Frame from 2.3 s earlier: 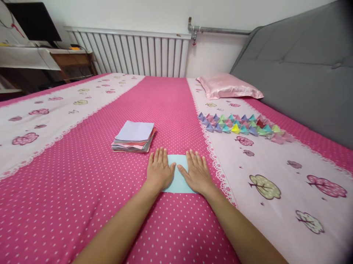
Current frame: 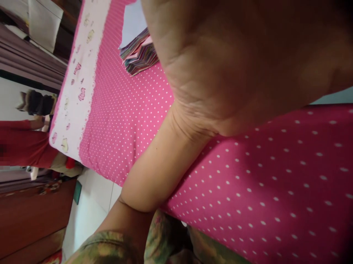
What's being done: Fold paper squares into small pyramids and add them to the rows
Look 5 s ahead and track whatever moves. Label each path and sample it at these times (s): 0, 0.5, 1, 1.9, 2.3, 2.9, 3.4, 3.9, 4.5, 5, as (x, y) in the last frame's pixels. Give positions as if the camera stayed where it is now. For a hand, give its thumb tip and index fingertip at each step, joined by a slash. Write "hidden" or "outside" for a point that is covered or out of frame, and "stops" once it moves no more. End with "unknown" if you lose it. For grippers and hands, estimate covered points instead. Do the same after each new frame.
light blue paper square: (339, 97) (339, 97) (339, 97) (281, 42) (267, 72) hidden hidden hidden hidden hidden

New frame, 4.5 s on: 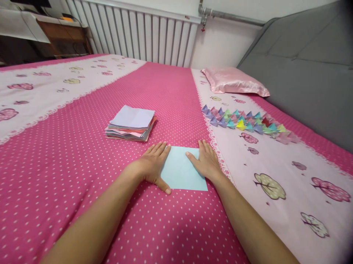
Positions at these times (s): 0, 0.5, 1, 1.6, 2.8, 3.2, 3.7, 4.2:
light blue paper square: (183, 168) (182, 168) (183, 149) (181, 151) (181, 150) (183, 153) (183, 156) (179, 149)
left hand: (169, 195)/(171, 148) (178, 150)/(170, 137) (169, 132)/(170, 133) (176, 147)/(180, 146) (166, 130)/(178, 135) (177, 146)/(180, 138) (177, 146)/(179, 139) (175, 142)/(176, 134)
right hand: (188, 152)/(200, 141) (198, 148)/(201, 143) (200, 144)/(202, 125) (199, 144)/(192, 139) (200, 151)/(198, 151) (198, 153)/(199, 146) (196, 153)/(194, 145) (206, 139)/(201, 127)

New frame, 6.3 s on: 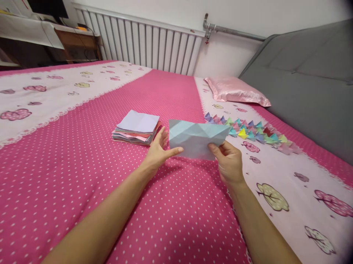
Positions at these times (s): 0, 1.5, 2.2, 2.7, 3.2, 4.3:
light blue paper square: (196, 139) (196, 160) (192, 173) (188, 152) (188, 152) (188, 157)
left hand: (183, 150)/(173, 127) (185, 159)/(194, 156) (192, 173)/(199, 160) (187, 156)/(186, 142) (185, 153)/(186, 143) (185, 152)/(186, 152)
right hand: (211, 144)/(209, 140) (208, 146)/(208, 142) (200, 147)/(198, 145) (195, 151)/(196, 143) (194, 153)/(193, 146) (195, 152)/(193, 150)

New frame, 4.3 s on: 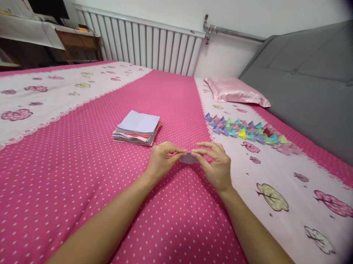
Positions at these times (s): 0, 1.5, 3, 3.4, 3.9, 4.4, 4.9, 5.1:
light blue paper square: (189, 157) (192, 155) (180, 138) (182, 139) (180, 138) (181, 138) (190, 144) (190, 146)
left hand: (186, 153)/(187, 152) (188, 161)/(192, 142) (178, 143)/(186, 141) (189, 151)/(191, 147) (184, 148)/(186, 149) (182, 146)/(180, 154) (171, 141)/(183, 142) (174, 137)/(182, 136)
right hand: (195, 153)/(193, 150) (198, 149)/(196, 143) (194, 152)/(193, 153) (192, 153)/(201, 150) (193, 151)/(193, 151) (197, 150)/(196, 149) (197, 151)/(202, 138) (194, 155)/(206, 132)

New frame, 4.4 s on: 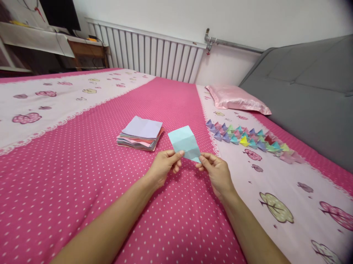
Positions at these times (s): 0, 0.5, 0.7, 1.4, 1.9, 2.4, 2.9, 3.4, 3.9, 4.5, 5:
light blue paper square: (185, 144) (193, 151) (194, 153) (191, 149) (191, 149) (192, 150) (193, 154) (193, 154) (189, 142) (197, 163) (198, 167)
left hand: (185, 152)/(183, 160) (175, 146)/(186, 148) (178, 144)/(186, 142) (186, 155)/(189, 147) (194, 162)/(192, 147) (192, 158)/(179, 138) (195, 164)/(195, 163) (194, 165)/(193, 163) (182, 147)/(181, 148) (190, 155)/(190, 160) (192, 158)/(191, 164)
right hand: (200, 156)/(199, 155) (200, 158)/(205, 145) (197, 161)/(209, 139) (196, 165)/(190, 160) (201, 156)/(201, 161) (204, 155)/(213, 151) (192, 162)/(191, 162) (206, 156)/(207, 158) (198, 164)/(200, 164) (212, 156)/(208, 149) (211, 155)/(206, 150)

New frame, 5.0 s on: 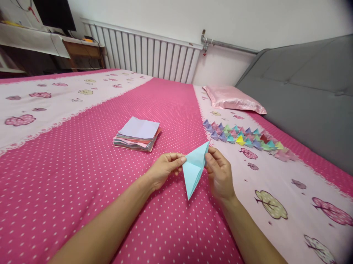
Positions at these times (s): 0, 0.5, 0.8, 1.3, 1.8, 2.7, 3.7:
light blue paper square: (194, 167) (194, 168) (196, 169) (195, 168) (192, 168) (189, 165) (186, 174)
left hand: (188, 158)/(188, 164) (187, 157)/(188, 161) (190, 159)/(192, 159) (205, 179)/(201, 162) (191, 165)/(195, 154) (186, 158)/(190, 153) (182, 176)/(185, 162)
right hand: (206, 155)/(201, 150) (191, 164)/(193, 149) (190, 164)/(190, 154) (194, 165)/(190, 159) (196, 167)/(191, 153) (196, 161)/(194, 158) (190, 169)/(186, 159)

